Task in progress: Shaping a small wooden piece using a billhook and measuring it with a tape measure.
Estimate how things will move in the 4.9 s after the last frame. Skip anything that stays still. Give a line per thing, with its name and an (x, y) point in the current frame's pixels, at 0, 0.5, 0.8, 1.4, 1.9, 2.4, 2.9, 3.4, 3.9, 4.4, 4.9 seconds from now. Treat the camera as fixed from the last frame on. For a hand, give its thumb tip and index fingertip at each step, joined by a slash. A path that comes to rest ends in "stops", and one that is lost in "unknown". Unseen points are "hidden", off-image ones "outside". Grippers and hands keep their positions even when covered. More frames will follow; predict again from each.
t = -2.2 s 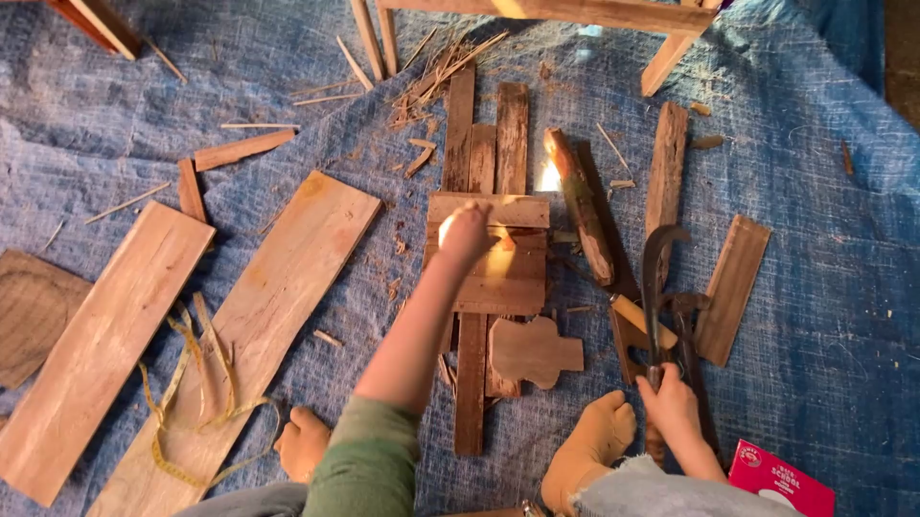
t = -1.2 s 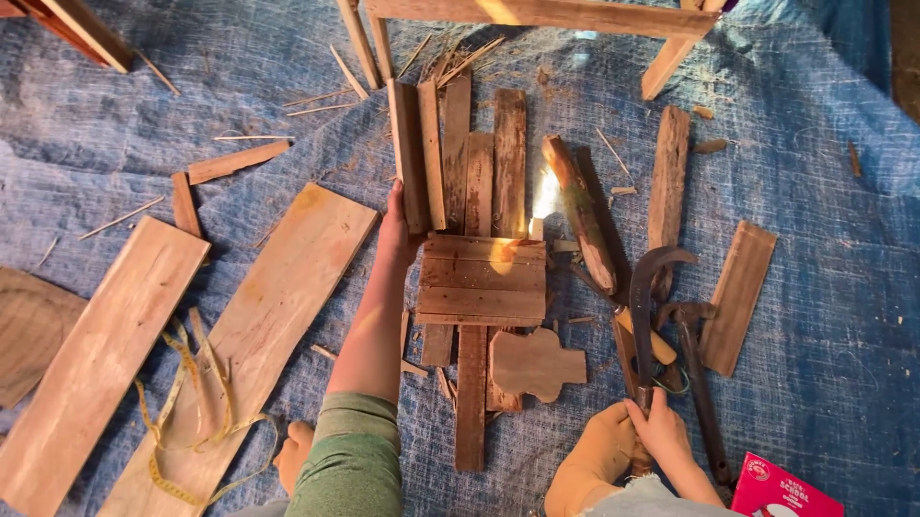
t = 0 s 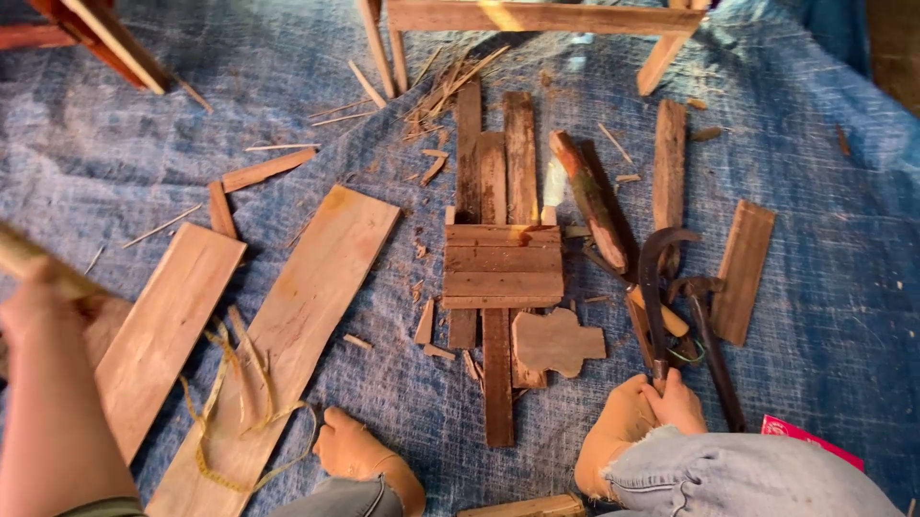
short wooden plank: (36, 261) (63, 256) (82, 251) (131, 241) hidden hidden hidden hidden hidden (380, 175) (380, 175)
billhook with wooden handle: (655, 327) (657, 313) (661, 314) (669, 312) (677, 315) stops
left hand: (41, 250)/(44, 264) (354, 395)/(363, 402) (386, 378)/(392, 390) (399, 394)/(414, 405) (401, 376)/(416, 390) (386, 378)/(403, 393) (392, 377)/(407, 395) (442, 361)/(453, 387) (442, 368)/(446, 384) (359, 235)/(324, 214) (289, 263)/(268, 237)
right hand: (642, 388)/(663, 380) (642, 386)/(661, 385) (643, 388)/(662, 389) (647, 380)/(667, 382) (655, 395)/(674, 398) (747, 422)/(762, 397) (740, 465)/(738, 438) (729, 445)/(721, 424) (719, 458)/(708, 444) (741, 477)/(730, 464) (733, 469)/(726, 459)

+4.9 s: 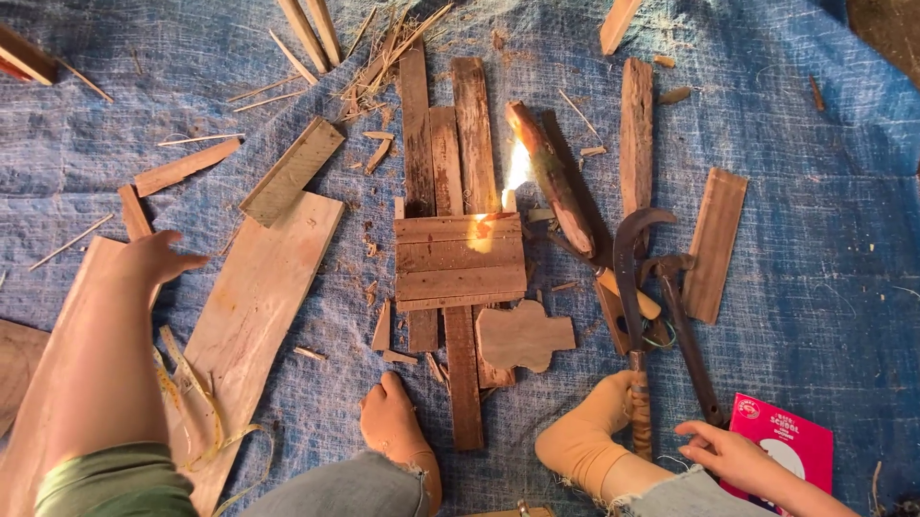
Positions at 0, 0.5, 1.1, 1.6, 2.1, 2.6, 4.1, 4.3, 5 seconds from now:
short wooden plank: (292, 171) (320, 150) (328, 148) stops
small slatted wooden stool: (459, 260) (459, 260) (465, 263) (485, 278) (474, 211) (472, 238) (466, 254) (465, 247) (468, 237)
left hand: (206, 265)/(177, 235) (298, 208)/(275, 184) (446, 278)/(447, 219) (492, 266)/(474, 249) (463, 246)/(462, 232) (433, 263)/(394, 213) (440, 279)/(411, 257) (427, 270)/(419, 267) (430, 244)/(424, 249)
right hand: (684, 449)/(678, 436) (693, 461)/(688, 452) (692, 464)/(686, 456) (692, 469)/(685, 461) (690, 474)/(683, 465) (692, 473)/(684, 464) (531, 281)/(549, 270) (514, 254)/(532, 257) (518, 248)/(530, 258)

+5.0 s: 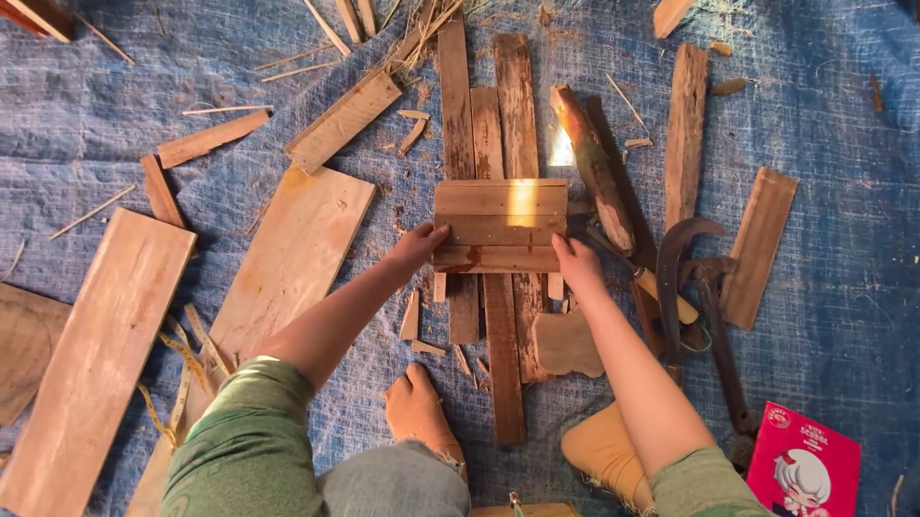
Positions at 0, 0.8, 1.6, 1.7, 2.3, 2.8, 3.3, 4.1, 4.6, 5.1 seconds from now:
small slatted wooden stool: (500, 225) (497, 284) (505, 282) (505, 280) (506, 281) (505, 276) (511, 247) (595, 229) (583, 248) (564, 253)
long dark wooden slat: (459, 165) (459, 165) (459, 165) (459, 165) (459, 165) (459, 165) (459, 165) (468, 179) (434, 162) (434, 162)
left hand: (452, 226)/(444, 229) (456, 289)/(447, 276) (472, 238)/(453, 235) (471, 237)/(455, 237) (472, 243)/(456, 243) (479, 244)/(453, 248) (570, 205)/(561, 145) (480, 279)/(463, 267) (485, 313)/(483, 280) (417, 363)/(414, 350)
right hand: (550, 235)/(559, 244) (571, 232)/(565, 243) (549, 238)/(552, 235) (549, 234)/(553, 234) (549, 229)/(554, 232) (556, 236)/(563, 240) (520, 249)/(547, 200) (642, 258)/(616, 258) (633, 262)/(610, 269) (612, 273)/(593, 278)

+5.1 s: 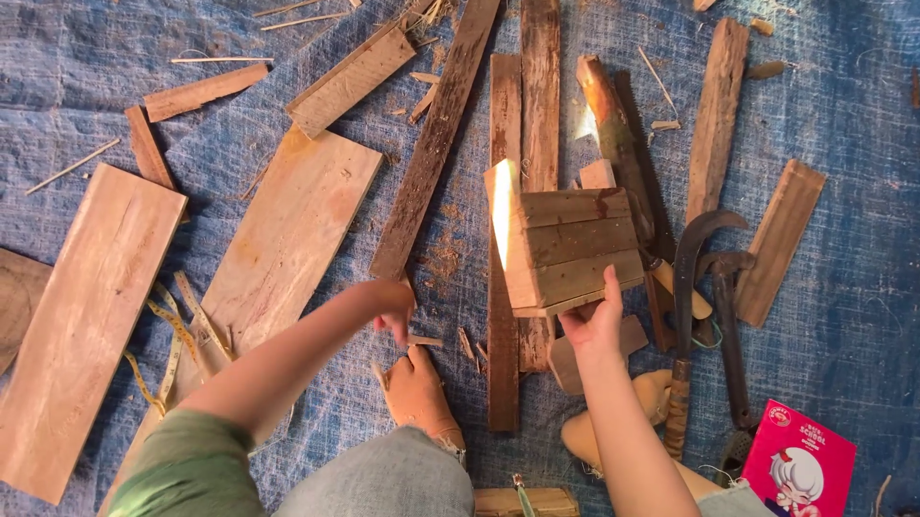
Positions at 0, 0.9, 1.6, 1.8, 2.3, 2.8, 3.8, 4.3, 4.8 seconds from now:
small slatted wooden stool: (565, 241) (555, 239) (517, 259) (513, 261) (514, 255) (514, 261) (524, 259) (517, 241) (512, 229)
long dark wooden slat: (436, 132) (471, 161) (477, 170) stops
left hand: (403, 347)/(400, 332) (473, 290)/(461, 251) (472, 267)/(460, 256) (467, 257)/(452, 238) (469, 250)/(452, 240) (462, 253)/(445, 240) (474, 274)/(467, 256) (458, 277)/(444, 254) (447, 274)/(439, 252)
right hand: (615, 267)/(593, 269) (603, 264)/(579, 267) (588, 260)/(586, 270) (575, 274)/(575, 285) (582, 260)/(581, 271) (576, 264)/(577, 278) (566, 231)/(554, 182) (565, 215)/(607, 185) (555, 231)/(564, 236)

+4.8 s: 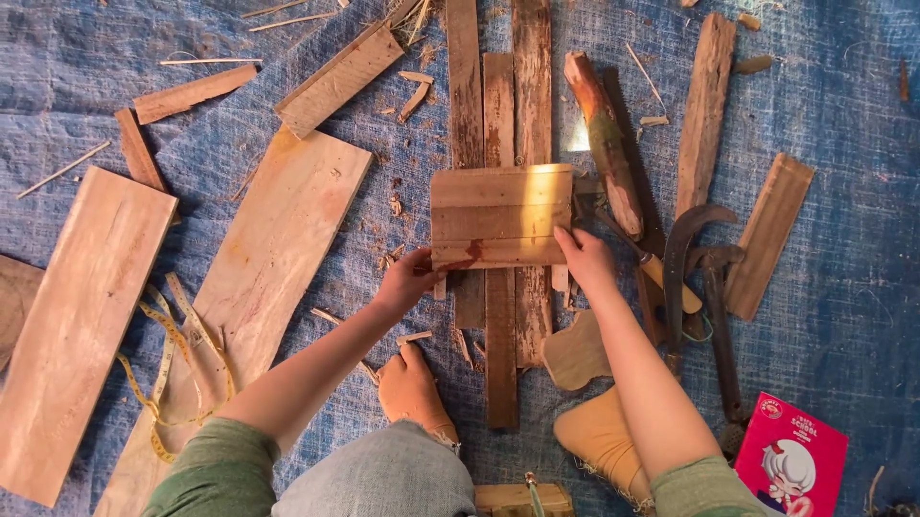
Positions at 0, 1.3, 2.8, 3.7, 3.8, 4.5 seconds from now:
small slatted wooden stool: (502, 218) (476, 184) stops
flat curvy wooden cutout: (578, 352) (578, 352) (654, 220) (575, 134) (519, 96) (486, 18)
billhook with wooden handle: (673, 316) (673, 316) (673, 316) (673, 316) (673, 316) (676, 286)
left hand: (445, 275)/(437, 253) (410, 241)/(390, 215) (618, 273)/(579, 209) (531, 185)/(514, 143) (499, 147)/(475, 109) (469, 99)/(444, 59)
right hand: (551, 228)/(562, 233) (597, 247)/(602, 239) (709, 220)/(694, 219) (744, 203)/(721, 201) (670, 211)/(685, 207) (639, 271)/(654, 269)

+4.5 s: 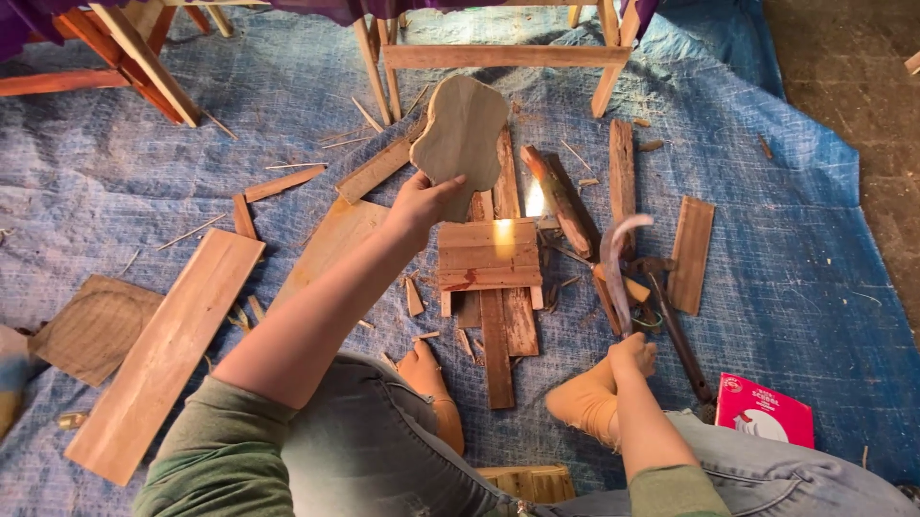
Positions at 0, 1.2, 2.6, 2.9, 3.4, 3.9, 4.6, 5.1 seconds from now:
flat curvy wooden cutout: (461, 138) (451, 164) (465, 262) (466, 257) (470, 242) (462, 250) (456, 245) (462, 240)
billhook with wooden handle: (621, 306) (487, 369) (506, 265) (509, 225) (458, 152) (458, 172) (458, 165) (446, 164)
left hand: (463, 180)/(452, 171) (429, 189)/(429, 198) (449, 283)/(425, 238) (436, 266)/(431, 261) (435, 241)/(432, 232) (429, 224)/(431, 221) (428, 234)/(428, 223) (437, 225)/(434, 221)
right hand: (622, 339)/(637, 340) (567, 379)/(567, 370) (557, 391)/(566, 367) (555, 358)/(552, 352) (498, 281)/(498, 280) (496, 291)/(496, 290) (495, 283)/(495, 281) (488, 282)/(489, 280)

